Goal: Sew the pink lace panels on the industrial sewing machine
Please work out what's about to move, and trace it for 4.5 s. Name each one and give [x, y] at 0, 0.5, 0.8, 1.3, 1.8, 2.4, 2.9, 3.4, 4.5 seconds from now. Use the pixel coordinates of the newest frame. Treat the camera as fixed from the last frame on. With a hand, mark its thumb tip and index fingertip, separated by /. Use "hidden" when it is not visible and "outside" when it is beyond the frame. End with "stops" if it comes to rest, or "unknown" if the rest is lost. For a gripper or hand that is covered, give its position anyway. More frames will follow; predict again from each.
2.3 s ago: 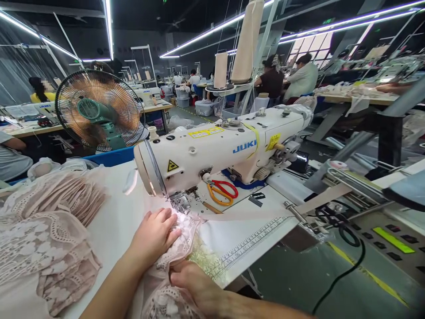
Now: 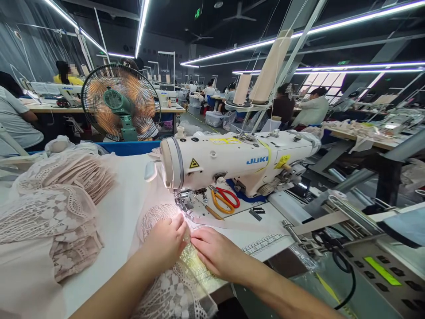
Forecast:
pink lace bra panel: [165, 257] [168, 258] [166, 258] [162, 250] [161, 250] [157, 246] [158, 243] [167, 240] [170, 234]
left hand: [182, 238]/[187, 227] [174, 232]/[184, 231] [173, 232]/[181, 232] [172, 223]/[178, 221] [171, 220]/[177, 220] [158, 211]/[169, 207] [172, 214]/[168, 223] [163, 223]/[168, 224] [169, 212]/[171, 217]
right hand: [198, 253]/[188, 247] [194, 248]/[186, 246] [191, 247]/[188, 248] [183, 239]/[181, 233] [189, 241]/[183, 238] [187, 245]/[185, 241] [184, 239]/[182, 214] [188, 243]/[178, 243] unknown

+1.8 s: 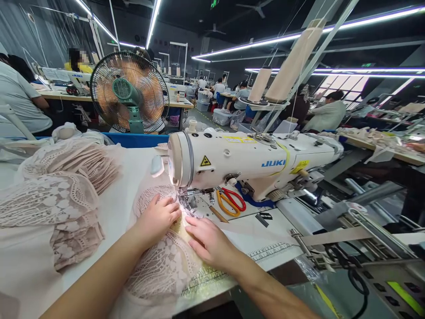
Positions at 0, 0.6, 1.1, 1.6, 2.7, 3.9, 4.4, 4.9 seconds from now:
pink lace bra panel: [161, 246] [158, 242] [159, 239] [168, 237] [171, 231] [172, 220] [173, 217] [169, 207]
left hand: [174, 217]/[179, 217] [161, 206]/[171, 203] [175, 211]/[170, 220] [164, 220]/[170, 221] [172, 208]/[173, 213] [168, 225]/[164, 195] [165, 210]/[159, 185] [182, 246]/[178, 236]
right hand: [191, 241]/[185, 237] [189, 244]/[186, 240] [186, 238]/[185, 212] [190, 243]/[179, 241] unknown

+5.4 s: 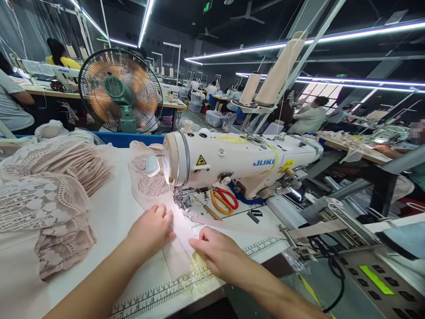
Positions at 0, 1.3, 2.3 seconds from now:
pink lace bra panel: [159, 199] [152, 184] [149, 180]
left hand: [170, 232]/[170, 220] [160, 221]/[172, 227] [172, 221]/[172, 222]
right hand: [205, 253]/[195, 253] [187, 235]/[178, 225] [189, 232]/[180, 213]

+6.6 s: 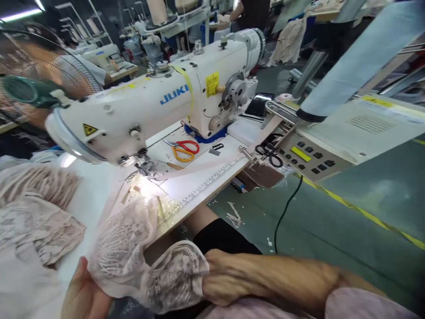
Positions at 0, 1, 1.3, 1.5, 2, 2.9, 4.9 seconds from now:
pink lace bra panel: [143, 266] [158, 249] [162, 258] [168, 263] [172, 260] [164, 252] [166, 244]
left hand: [93, 250]/[105, 236] [153, 235]/[148, 238] [150, 239]/[150, 235] [157, 243]/[158, 237] [156, 243]/[161, 238] [154, 238]/[161, 237] [125, 207]/[122, 206]

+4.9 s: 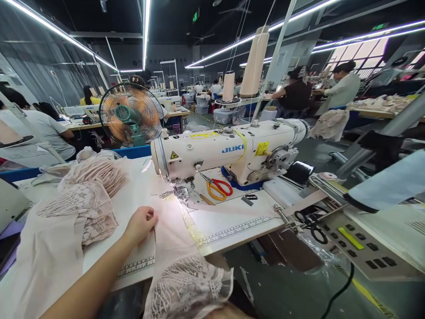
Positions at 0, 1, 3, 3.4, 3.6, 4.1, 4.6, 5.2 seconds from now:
pink lace bra panel: [183, 275] [180, 252] [174, 243] [163, 238] [166, 240] [166, 239] [162, 235] [160, 235]
left hand: [159, 217]/[156, 215] [176, 215]/[177, 205] [178, 217]/[173, 221] [178, 214]/[176, 223] [177, 213]/[177, 219] [181, 216]/[179, 212] [179, 214]/[178, 206] [173, 213]/[173, 202]

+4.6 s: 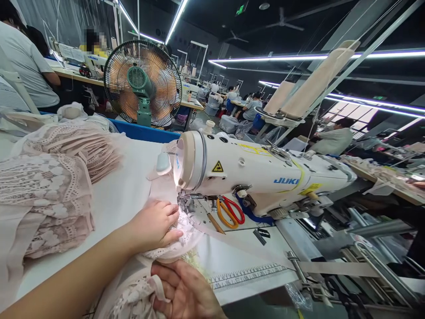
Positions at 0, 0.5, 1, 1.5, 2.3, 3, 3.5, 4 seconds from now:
pink lace bra panel: [154, 261] [152, 261] [152, 264] [153, 267] [148, 254] [145, 250] [143, 242] [150, 239]
left hand: [181, 233]/[178, 219] [170, 226]/[172, 211] unknown
right hand: [182, 266]/[160, 260] [173, 258]/[158, 248] [188, 281]/[176, 271] [199, 249]/[185, 243] [188, 237]/[180, 214] [191, 242]/[180, 217] [188, 252]/[186, 258] [169, 260]/[163, 257]

